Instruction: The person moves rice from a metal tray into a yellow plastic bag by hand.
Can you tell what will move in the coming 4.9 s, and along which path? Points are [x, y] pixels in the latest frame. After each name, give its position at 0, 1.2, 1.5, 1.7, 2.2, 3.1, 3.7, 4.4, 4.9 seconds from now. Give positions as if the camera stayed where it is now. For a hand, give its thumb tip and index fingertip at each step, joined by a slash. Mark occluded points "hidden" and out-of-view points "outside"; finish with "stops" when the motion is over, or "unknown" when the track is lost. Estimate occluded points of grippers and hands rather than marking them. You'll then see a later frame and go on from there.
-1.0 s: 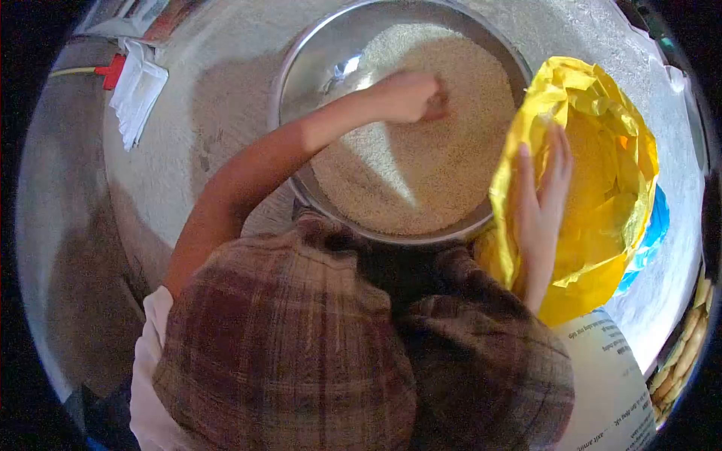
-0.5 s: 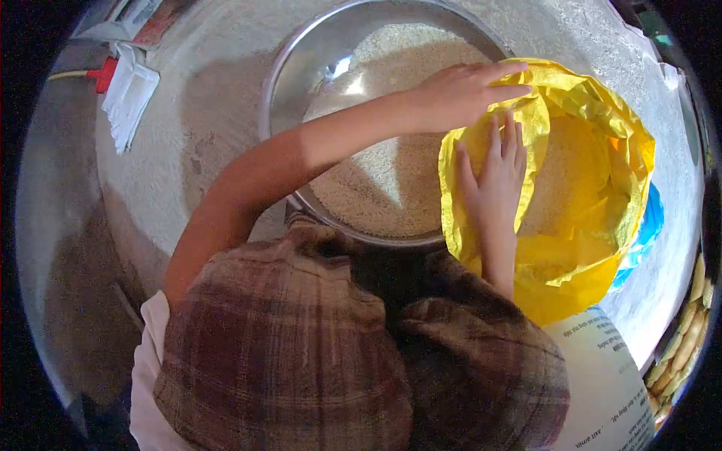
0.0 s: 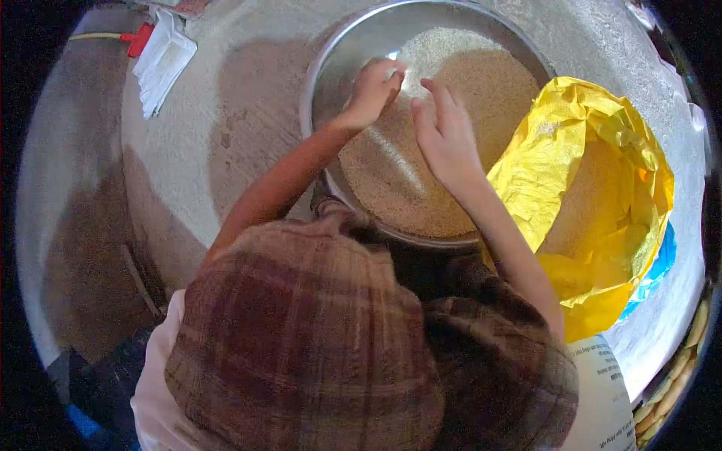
handful of white rice: hidden [559, 111] [543, 185] [543, 185] [569, 187] [607, 191] [532, 145] [454, 113] hidden
left hand: [405, 73]/[408, 68] [549, 61]/[582, 84] [560, 85]/[554, 79] [443, 50]/[438, 43] [411, 100]/[414, 102] [624, 157]/[620, 154] [414, 103]/[405, 97] [438, 85]/[472, 90] [581, 108]/[584, 95]
right hand: [424, 103]/[435, 83] [595, 120]/[578, 85] [647, 237]/[645, 213] [598, 164]/[590, 141] [449, 112]/[450, 113] [651, 228]/[647, 198] [427, 116]/[454, 100] [504, 105]/[481, 84] [663, 220]/[659, 199]

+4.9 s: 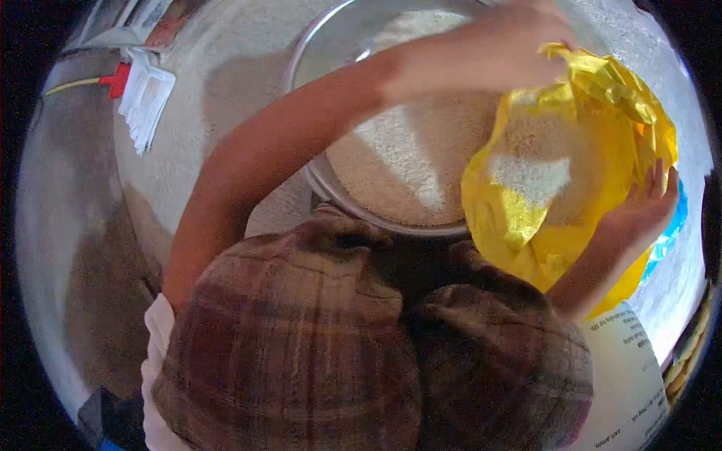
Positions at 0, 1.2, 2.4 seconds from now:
handful of white rice: hidden [450, 79] [418, 124]
left hand: [561, 65]/[562, 50] [440, 47]/[474, 49] [418, 93]/[434, 100]
right hand: [670, 172]/[662, 150] [511, 64]/[480, 40] [447, 106]/[435, 100]

